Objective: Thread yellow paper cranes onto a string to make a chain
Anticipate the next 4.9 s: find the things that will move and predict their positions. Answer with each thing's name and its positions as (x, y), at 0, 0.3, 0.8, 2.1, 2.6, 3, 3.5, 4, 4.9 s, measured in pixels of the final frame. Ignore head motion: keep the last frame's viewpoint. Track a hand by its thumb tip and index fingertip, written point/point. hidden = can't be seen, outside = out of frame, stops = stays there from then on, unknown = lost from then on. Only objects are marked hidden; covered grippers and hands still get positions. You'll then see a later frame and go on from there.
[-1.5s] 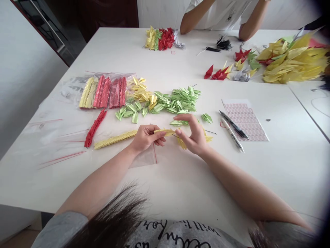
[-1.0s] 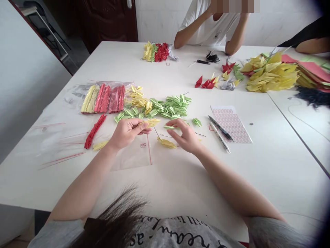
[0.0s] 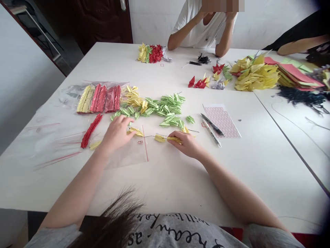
left hand: (137, 132)/(136, 125) (161, 144)/(162, 138) (157, 137)/(157, 136) (159, 140)/(159, 140) (160, 140)/(158, 134) (162, 141)/(159, 139) (161, 138)/(157, 140) (160, 141)/(160, 137) (159, 145)/(161, 141)
right hand: (169, 140)/(169, 140) (168, 142)/(168, 143) (171, 142)/(171, 138) (161, 137)/(161, 140) (163, 136)/(163, 140) (163, 137)/(166, 140) (167, 138)/(167, 138) (164, 140)/(163, 142) (162, 140)/(163, 144)

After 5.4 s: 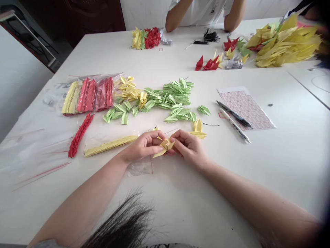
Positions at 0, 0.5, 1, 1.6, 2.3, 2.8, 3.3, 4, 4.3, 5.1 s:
yellow paper crane chain on a string: (165, 146) (167, 145) (162, 139) (163, 136) (168, 134) (171, 139) (168, 135) (169, 135) (166, 137) (169, 136)
left hand: (168, 149)/(166, 146) (170, 147)/(167, 147) (161, 129)/(161, 138) (163, 139)/(166, 129) (168, 139)/(167, 137) (169, 141)/(166, 143) (166, 138)/(163, 130) (167, 137)/(167, 137) (168, 142)/(169, 136) (165, 135)/(170, 133)
right hand: (170, 138)/(172, 144) (169, 139)/(171, 145) (171, 138)/(172, 135) (164, 146)/(169, 139) (172, 137)/(172, 139) (176, 134)/(175, 136) (176, 132)/(176, 138) (187, 131)/(184, 131) (170, 138)/(171, 137) (178, 131)/(179, 131)

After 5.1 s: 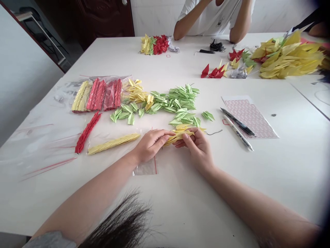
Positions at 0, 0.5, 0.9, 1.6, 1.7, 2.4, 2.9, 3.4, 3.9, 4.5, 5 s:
left hand: (170, 137)/(175, 135) (174, 146)/(175, 139) (171, 138)/(167, 149) (173, 143)/(170, 140) (173, 142)/(170, 140) (170, 135)/(167, 134) (167, 138)/(168, 135) (166, 142)/(172, 138) (165, 140)/(171, 136) stops
right hand: (183, 134)/(184, 134) (181, 137)/(183, 135) (182, 135)/(180, 135) (184, 136)/(185, 135) (186, 135)/(187, 135) (190, 133)/(190, 133) (186, 134)/(187, 135) (183, 136)/(182, 137) (183, 138)/(182, 136) (183, 139)/(183, 137) (181, 138)/(183, 134)

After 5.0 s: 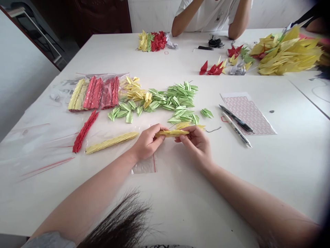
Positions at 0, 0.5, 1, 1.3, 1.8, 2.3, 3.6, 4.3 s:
yellow paper crane chain on a string: (173, 133) (169, 137) (169, 140) (169, 141) (168, 133) stops
left hand: (164, 136)/(169, 133) (161, 135)/(170, 133) (160, 138)/(170, 135) (159, 140)/(170, 136) (162, 135)/(167, 128) (170, 137)/(169, 130) (168, 131)/(168, 126) (168, 132)/(167, 128)
right hand: (180, 135)/(182, 132) (182, 132)/(178, 131) (181, 134)/(175, 133) (180, 134)/(175, 134) (182, 133)/(179, 131) (181, 133)/(178, 131) (177, 133)/(176, 137) (188, 129)/(186, 133)

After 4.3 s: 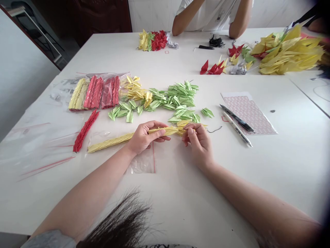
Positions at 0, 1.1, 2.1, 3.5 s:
yellow paper crane chain on a string: (167, 131) (166, 136) (172, 131) (172, 137)
left hand: (169, 131)/(168, 128) (164, 137)/(171, 130) (168, 134)/(167, 123) (169, 131)/(169, 130)
right hand: (189, 128)/(186, 132) (172, 141)/(173, 136) (175, 137)/(177, 130) (171, 140)/(171, 134)

